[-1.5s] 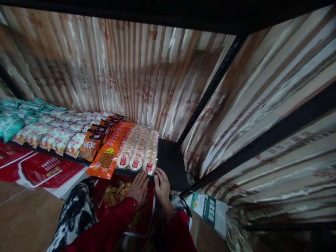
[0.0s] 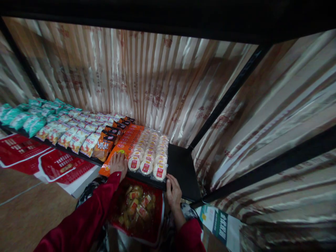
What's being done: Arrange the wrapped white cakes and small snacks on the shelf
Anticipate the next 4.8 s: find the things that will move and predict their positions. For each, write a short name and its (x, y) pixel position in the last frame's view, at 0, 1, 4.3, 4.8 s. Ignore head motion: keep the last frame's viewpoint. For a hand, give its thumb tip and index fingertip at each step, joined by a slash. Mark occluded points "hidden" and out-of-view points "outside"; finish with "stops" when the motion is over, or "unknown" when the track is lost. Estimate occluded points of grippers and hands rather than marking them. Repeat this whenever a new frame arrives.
left hand: (125, 161)/(124, 154) (125, 156)/(125, 150) (145, 216)/(145, 211) (145, 212)/(143, 210)
right hand: (169, 181)/(166, 177) (170, 180)/(167, 176) (153, 218)/(147, 215) (154, 210)/(149, 207)

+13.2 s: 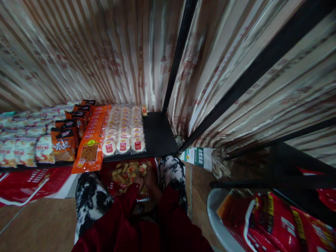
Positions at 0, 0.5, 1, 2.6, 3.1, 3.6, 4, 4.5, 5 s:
small yellow wrapped snack with red label: hidden hidden (138, 171) (142, 170) (141, 168) (144, 165) (146, 162) (150, 155) (150, 149)

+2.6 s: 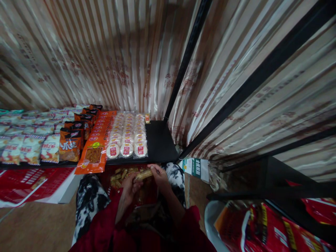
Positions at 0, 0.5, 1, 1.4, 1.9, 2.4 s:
small yellow wrapped snack with red label: (144, 174) (144, 172) (147, 170) (149, 167) (153, 160) (153, 154)
right hand: (151, 166)/(148, 168) (150, 171)/(147, 164) (153, 166)/(150, 163) (156, 163)/(153, 164) (159, 161)/(158, 160) (158, 159)/(156, 158)

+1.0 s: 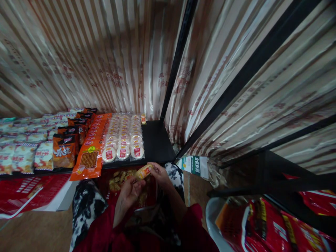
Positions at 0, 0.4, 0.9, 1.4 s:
small yellow wrapped snack with red label: (144, 172) (146, 169) (149, 162) (150, 155)
right hand: (149, 168)/(147, 165) (152, 164)/(150, 165) (156, 162)/(155, 161) (154, 161)/(153, 159)

